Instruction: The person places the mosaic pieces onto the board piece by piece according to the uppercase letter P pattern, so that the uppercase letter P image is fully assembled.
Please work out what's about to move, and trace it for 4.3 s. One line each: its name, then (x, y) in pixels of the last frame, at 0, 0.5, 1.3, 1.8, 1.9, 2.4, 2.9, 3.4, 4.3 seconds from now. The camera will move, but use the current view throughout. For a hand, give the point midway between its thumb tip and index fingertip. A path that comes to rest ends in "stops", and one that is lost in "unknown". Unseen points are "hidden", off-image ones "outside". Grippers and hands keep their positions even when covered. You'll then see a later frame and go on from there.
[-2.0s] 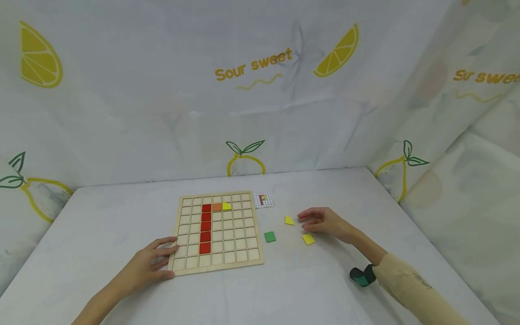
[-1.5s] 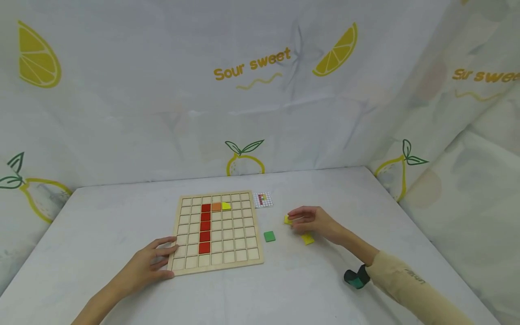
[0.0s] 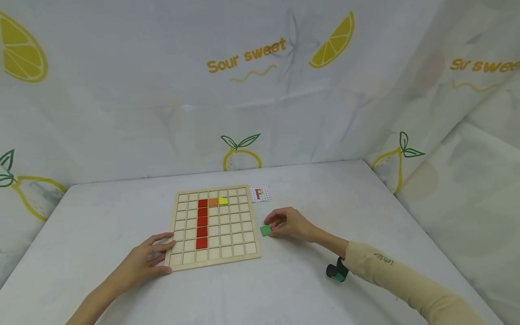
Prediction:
green square tile: (266, 230) (266, 227) (269, 225) (267, 221) (265, 221) (253, 219) (240, 219) (226, 219) (218, 218)
right hand: (273, 231) (275, 228) (277, 225) (276, 221) (274, 221) (262, 219) (249, 219) (234, 218) (226, 219)

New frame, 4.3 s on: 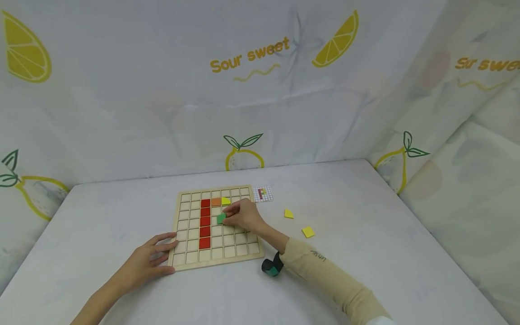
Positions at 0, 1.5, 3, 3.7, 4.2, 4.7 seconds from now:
right hand: (229, 219) (226, 220) (312, 216) (296, 211) (290, 217) (290, 214)

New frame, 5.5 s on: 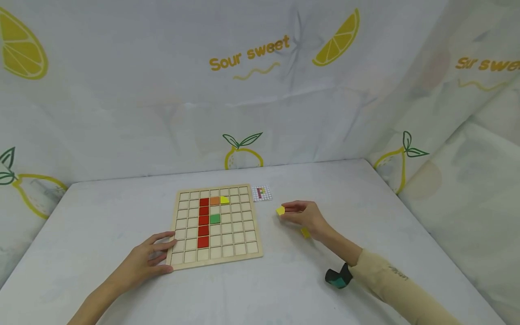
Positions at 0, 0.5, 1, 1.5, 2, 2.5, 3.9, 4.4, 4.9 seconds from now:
yellow quarter-circle tile: (280, 211) (261, 212) (241, 214) (232, 215) (228, 216) stops
right hand: (288, 212) (268, 215) (248, 218) (238, 218) (233, 219) (234, 218) (247, 210) (279, 209) (309, 217)

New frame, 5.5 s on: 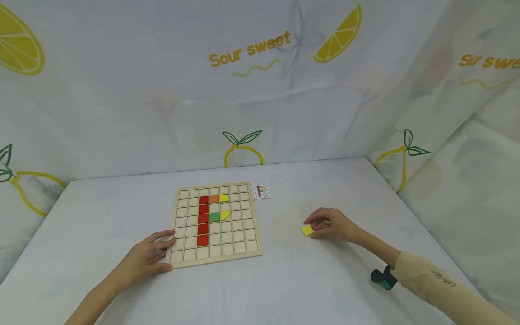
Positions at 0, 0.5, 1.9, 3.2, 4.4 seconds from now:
yellow square tile: (307, 229) (304, 224) (279, 204) (240, 203) (226, 206)
right hand: (316, 232) (313, 227) (288, 205) (249, 202) (236, 205)

